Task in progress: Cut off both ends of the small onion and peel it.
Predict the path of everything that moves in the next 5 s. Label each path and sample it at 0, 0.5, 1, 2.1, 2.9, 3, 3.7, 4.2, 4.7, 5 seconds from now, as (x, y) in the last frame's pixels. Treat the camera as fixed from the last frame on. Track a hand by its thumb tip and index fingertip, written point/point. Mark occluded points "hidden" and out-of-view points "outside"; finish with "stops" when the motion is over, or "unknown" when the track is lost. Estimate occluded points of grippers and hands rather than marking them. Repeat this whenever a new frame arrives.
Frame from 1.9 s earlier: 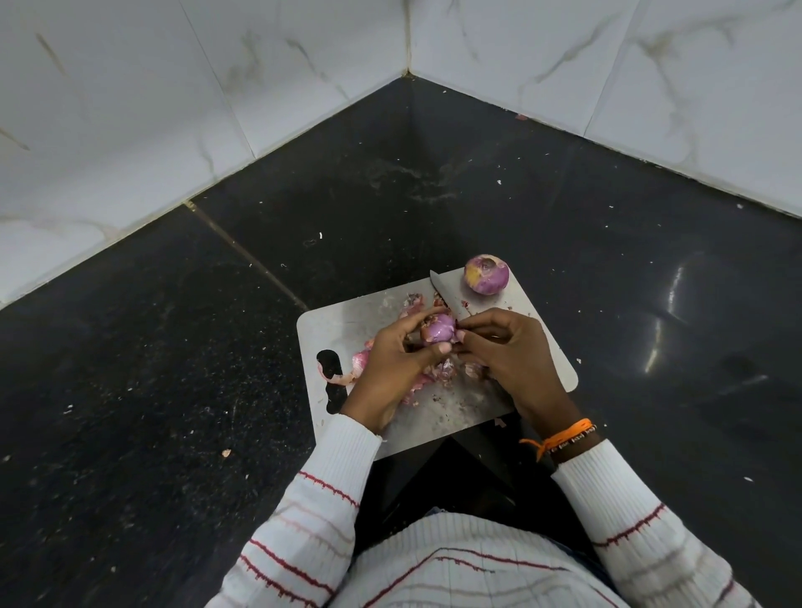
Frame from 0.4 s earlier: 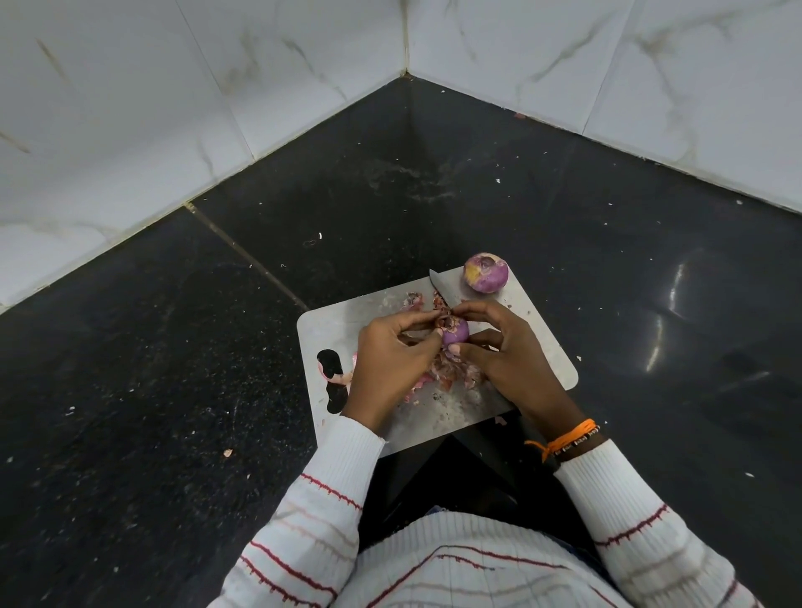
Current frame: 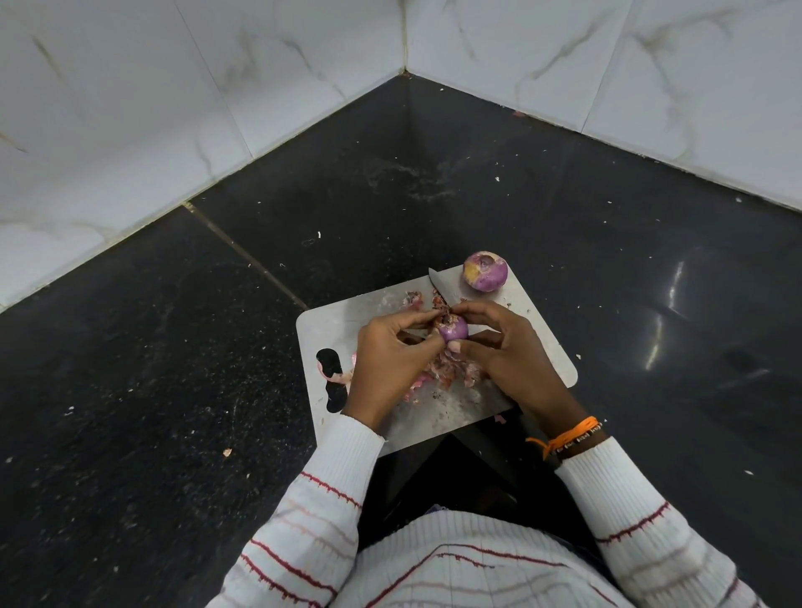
small red onion: (452, 328) (449, 325) (452, 324) (456, 329) (452, 322) (459, 313) (458, 328) (449, 328) (463, 317) (461, 317)
left hand: (444, 330)/(443, 303) (451, 324)/(439, 302) (428, 321)/(436, 318) (440, 328)/(445, 310) (409, 314)/(420, 314) (406, 322)/(417, 315) (444, 321)/(446, 307) (425, 315)/(431, 309) (409, 319)/(418, 314) (428, 315)/(439, 302)
right hand: (447, 341)/(446, 302) (448, 336)/(450, 304) (447, 333)/(450, 302) (448, 349)/(444, 308) (456, 340)/(448, 300) (471, 333)/(454, 293) (454, 340)/(451, 303) stops

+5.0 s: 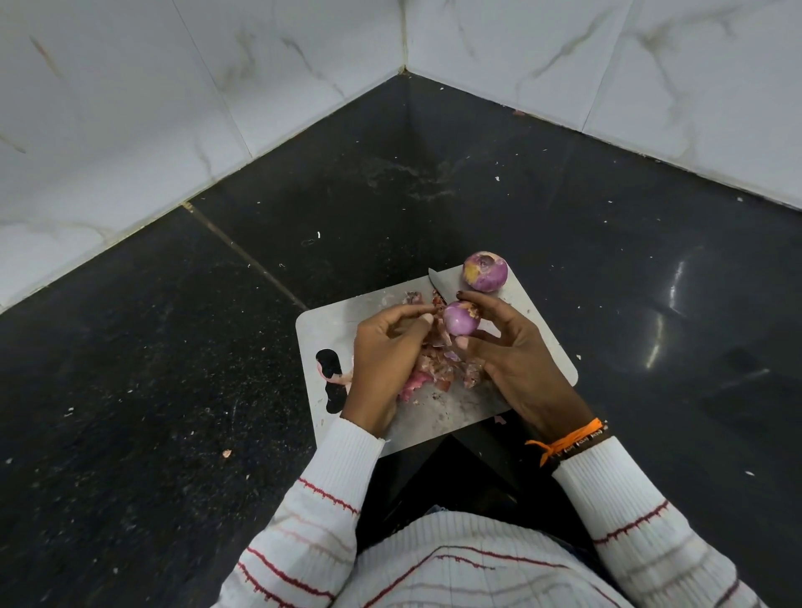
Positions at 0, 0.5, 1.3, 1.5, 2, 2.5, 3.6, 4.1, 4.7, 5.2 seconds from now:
small red onion: (461, 318) (457, 324) (450, 326) (448, 322) (447, 329) (450, 329) (458, 327) stops
left hand: (428, 316)/(439, 303) (441, 328)/(449, 333) (431, 316)/(440, 322) (419, 313)/(437, 311) (429, 315)/(438, 320) (442, 320)/(444, 323) (446, 324)/(447, 309) (445, 330)/(450, 323) (424, 315)/(434, 314) (418, 320)/(429, 302)
right hand: (454, 345)/(457, 296) (450, 348)/(453, 297) (437, 348)/(452, 302) (437, 345)/(447, 300) (434, 352)/(450, 305) (437, 354)/(450, 308) (453, 346)/(453, 299) (452, 352)/(451, 304) (453, 345)/(457, 303) (459, 340)/(451, 301)

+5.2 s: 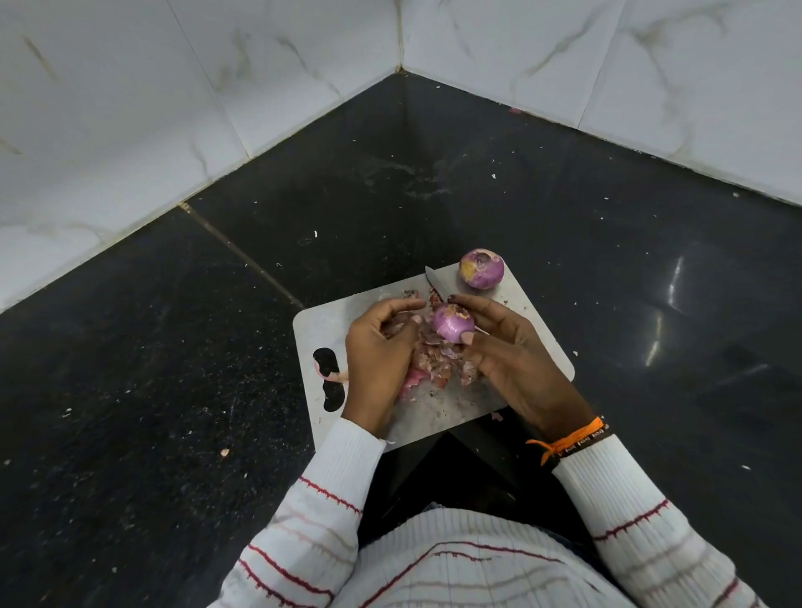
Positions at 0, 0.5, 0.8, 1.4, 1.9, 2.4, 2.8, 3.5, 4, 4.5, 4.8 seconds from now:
small red onion: (454, 322) (455, 329) (453, 330) (450, 325) (459, 329) (456, 333) (455, 334) (451, 324) (460, 322) (476, 314) (501, 309)
left hand: (415, 317)/(425, 299) (442, 315)/(447, 300) (439, 323)/(443, 313) (414, 305)/(426, 304) (402, 315)/(417, 297) (441, 325)/(447, 315) (438, 333)/(441, 328) (409, 307)/(424, 302) (422, 315)/(443, 314) (435, 321)/(438, 317) (439, 325)/(446, 319)
right hand: (455, 337)/(447, 298) (448, 345)/(448, 303) (443, 346)/(439, 307) (454, 334)/(446, 303) (455, 338)/(440, 303) (440, 351)/(442, 310) (438, 356)/(439, 314) (457, 318)/(435, 309) (477, 309)/(439, 315) (467, 323)/(474, 292) (486, 314)/(503, 288)

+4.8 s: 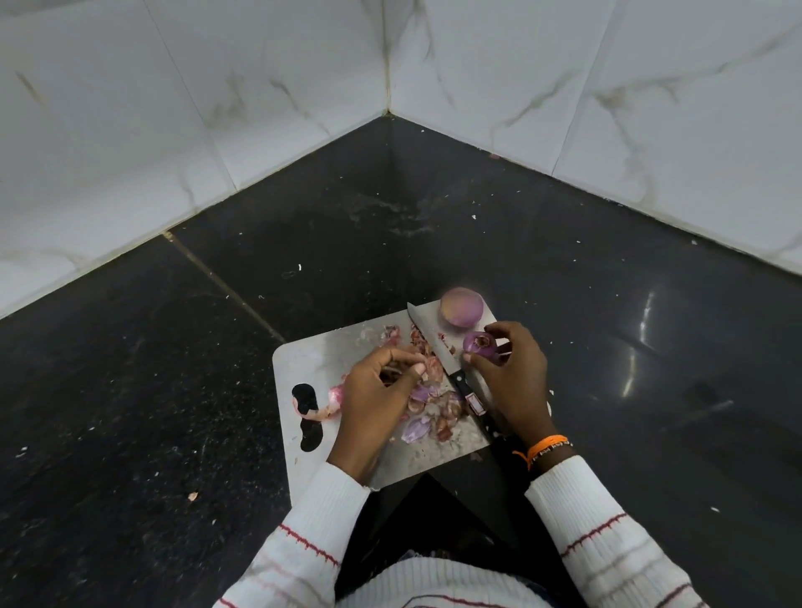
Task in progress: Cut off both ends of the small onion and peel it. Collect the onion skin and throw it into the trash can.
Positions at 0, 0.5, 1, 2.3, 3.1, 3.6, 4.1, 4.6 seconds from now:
black-handled knife: (456, 375) (455, 374) (414, 391) (452, 361) (457, 390) (445, 417) (463, 383) (449, 351)
pile of onion skins: (426, 395) (426, 395) (380, 387) (391, 388) stops
left hand: (419, 364)/(426, 358) (353, 445)/(341, 354) (392, 421)/(371, 355) (393, 418)/(376, 373) (402, 434)/(383, 365) (383, 462)/(357, 393) (403, 461)/(373, 388) (390, 428)/(376, 341)
right hand: (466, 352)/(482, 327) (461, 396)/(459, 362) (444, 380)/(423, 373) (456, 376)/(460, 362) (461, 395)/(456, 392) (429, 421)/(445, 417) (469, 382)/(471, 379) (407, 425)/(417, 379)

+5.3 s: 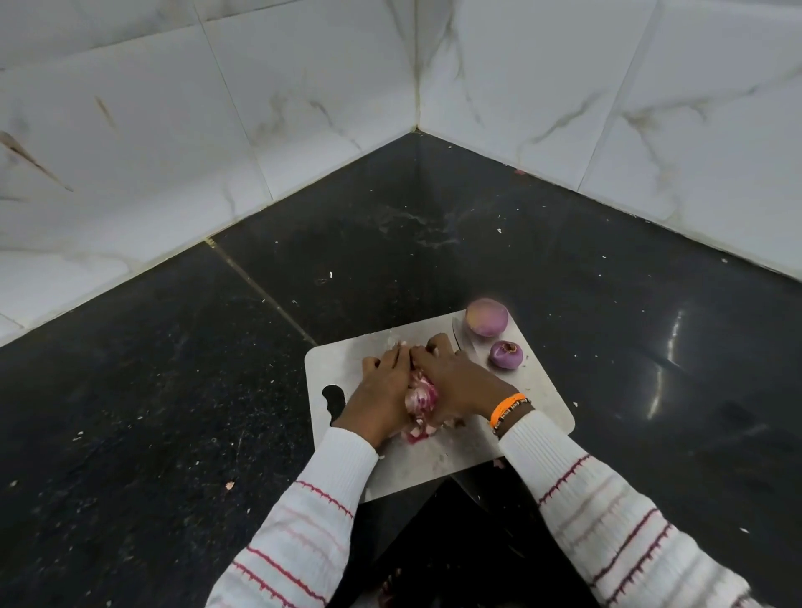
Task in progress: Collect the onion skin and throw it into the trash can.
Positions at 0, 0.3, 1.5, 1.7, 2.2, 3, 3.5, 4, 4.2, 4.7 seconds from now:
pile of onion skins: (421, 397) (424, 405) (424, 404) (434, 404) (409, 496) outside outside outside outside outside
left hand: (429, 409)/(414, 337) (426, 437)/(415, 353) (411, 402)/(423, 402) (415, 396)/(426, 381) (372, 481)/(392, 455) outside outside outside outside outside
right hand: (418, 423)/(405, 348) (430, 435)/(412, 353) (428, 399)/(424, 389) (430, 392)/(428, 383) (412, 500)/(401, 467) outside outside outside outside outside

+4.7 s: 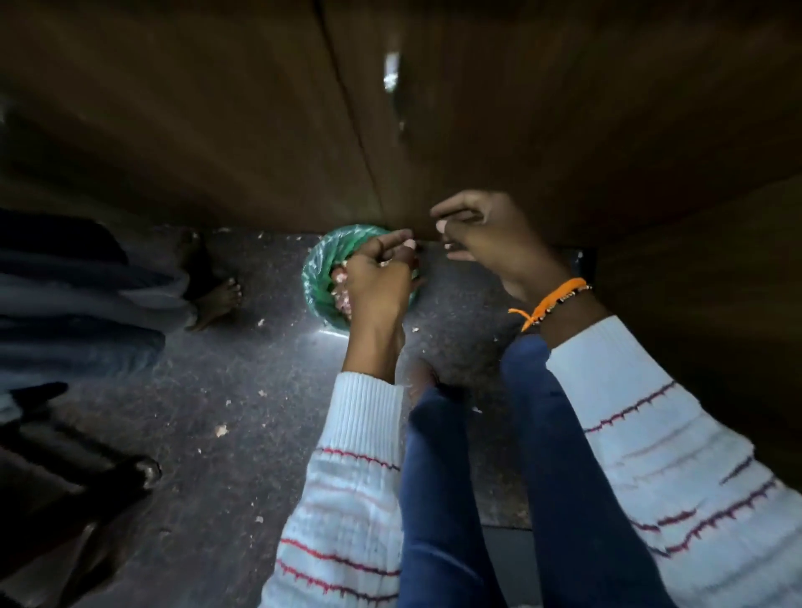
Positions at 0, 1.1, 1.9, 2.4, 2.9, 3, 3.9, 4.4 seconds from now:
left hand: (409, 246)/(416, 233) outside outside outside outside outside outside outside
right hand: (440, 222)/(426, 213) outside outside outside outside outside outside outside

